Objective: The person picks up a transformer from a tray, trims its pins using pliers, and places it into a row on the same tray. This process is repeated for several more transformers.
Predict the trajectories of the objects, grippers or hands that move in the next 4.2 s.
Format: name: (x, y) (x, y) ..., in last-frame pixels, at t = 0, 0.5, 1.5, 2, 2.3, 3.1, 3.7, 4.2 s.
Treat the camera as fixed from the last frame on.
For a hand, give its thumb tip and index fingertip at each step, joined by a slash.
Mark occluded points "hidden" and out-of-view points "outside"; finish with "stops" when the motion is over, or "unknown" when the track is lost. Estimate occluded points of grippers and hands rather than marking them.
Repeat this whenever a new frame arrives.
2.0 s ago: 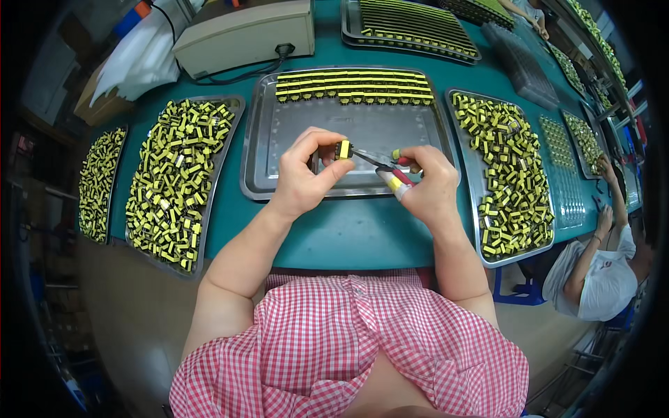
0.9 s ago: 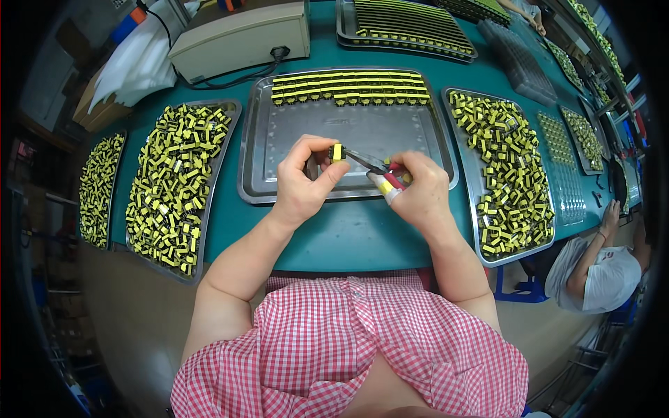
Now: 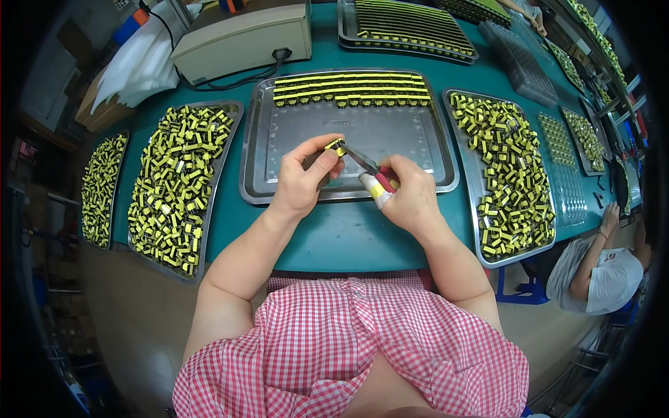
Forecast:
left hand: (334, 152)/(341, 138) (336, 153)/(338, 139) (345, 162)/(339, 145) (331, 148)/(338, 134) unknown
right hand: (366, 180)/(385, 171) (370, 176)/(389, 167) (376, 174)/(390, 165) (370, 173)/(387, 161) (370, 175)/(388, 164) (377, 170)/(393, 158) stops

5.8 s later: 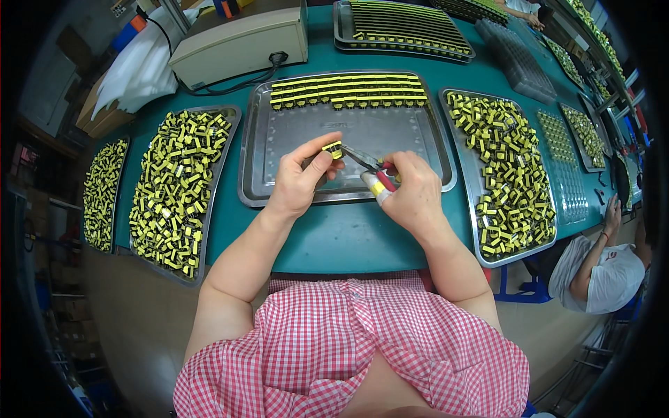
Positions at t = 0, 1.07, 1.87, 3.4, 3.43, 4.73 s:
red-handled needle-nose pliers: (374, 168) hidden (384, 152) (350, 213) (351, 213) (341, 203)
small yellow and black transformer: (332, 149) (332, 148) (356, 166) (340, 192) stops
left hand: (329, 154)/(337, 137) (331, 155)/(335, 132) (350, 173)/(360, 151) (318, 151)/(357, 142) (319, 151)/(358, 143) (330, 148)/(348, 143)

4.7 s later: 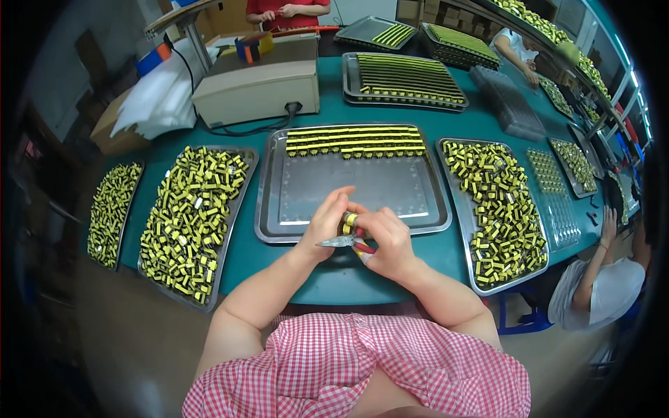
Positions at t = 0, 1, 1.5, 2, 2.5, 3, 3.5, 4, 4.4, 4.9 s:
red-handled needle-nose pliers: (349, 241) (389, 186) (392, 173) (388, 171) (393, 167) (390, 167) (391, 173) (420, 208) (426, 215) (436, 213)
small yellow and black transformer: (348, 228) (338, 191) (320, 177) (321, 175) (327, 156) (330, 151) hidden hidden hidden (334, 156)
left hand: (340, 193)/(355, 189) (339, 199)/(339, 181) (320, 183)/(317, 169) (316, 178)/(310, 171) (323, 158)/(318, 149) (324, 154)/(323, 147) (358, 157)/(358, 149) (459, 244)/(469, 231) (464, 250)/(473, 237) (461, 243)/(470, 233)
right hand: (361, 240)/(359, 224) (378, 197)/(369, 191) (380, 184)/(375, 182) (376, 185)/(372, 185) (381, 182)/(380, 181) (377, 184)/(378, 182) (382, 184)/(394, 172) (409, 204)/(444, 188) (409, 212)/(441, 191) (417, 207)/(444, 187)

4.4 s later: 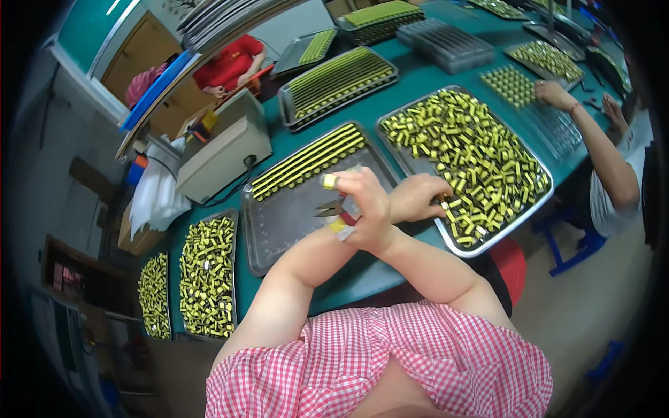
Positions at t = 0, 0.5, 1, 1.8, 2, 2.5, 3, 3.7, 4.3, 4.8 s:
red-handled needle-nose pliers: (338, 209) (351, 202) (349, 189) (327, 205) (324, 203) (325, 197) (327, 192) (330, 209) stops
small yellow and black transformer: (443, 199) (449, 195) (400, 204) (311, 219) (307, 218) (314, 218) (308, 219) (289, 215) stops
left hand: (444, 214)/(447, 197) (441, 208)/(446, 193) (352, 170)/(361, 169) (306, 223)/(311, 213) (310, 224)/(305, 214) (307, 225)/(306, 216) (306, 224)/(306, 213) (295, 223)/(290, 209) stops
right hand: (326, 212)/(334, 183) (335, 204)/(339, 176) (338, 195)/(343, 173) (320, 222)/(320, 213) (319, 225)/(318, 216) (325, 203)/(316, 214) (324, 208)/(319, 210) (332, 215)/(335, 196) stops

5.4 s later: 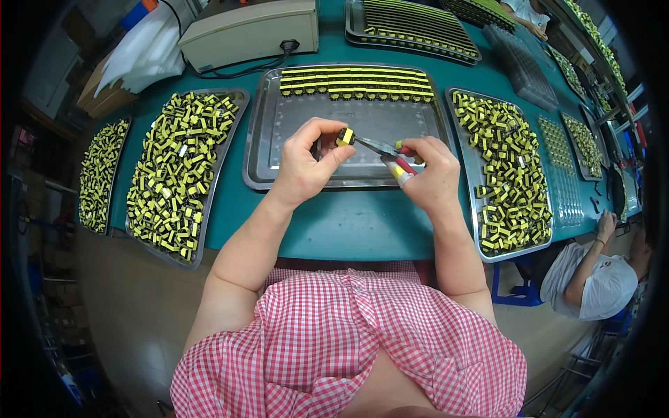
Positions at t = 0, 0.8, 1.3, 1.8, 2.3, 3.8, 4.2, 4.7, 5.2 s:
right hand: (398, 161)/(405, 147) (389, 168)/(401, 153) (385, 161)/(398, 144) (386, 163)/(398, 146) (391, 161)/(400, 147) (384, 160)/(399, 143) stops

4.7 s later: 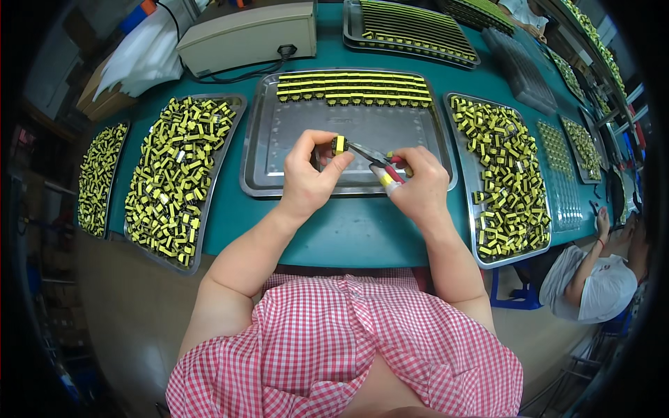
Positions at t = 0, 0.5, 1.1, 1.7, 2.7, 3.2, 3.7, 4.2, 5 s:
left hand: (350, 157)/(335, 141) (345, 150)/(340, 134) (347, 154)/(338, 134) (350, 155)/(340, 137) (333, 142)/(343, 130) (342, 148)/(340, 131) (349, 152)/(340, 132) (349, 153)/(338, 137) (341, 147)/(344, 133)

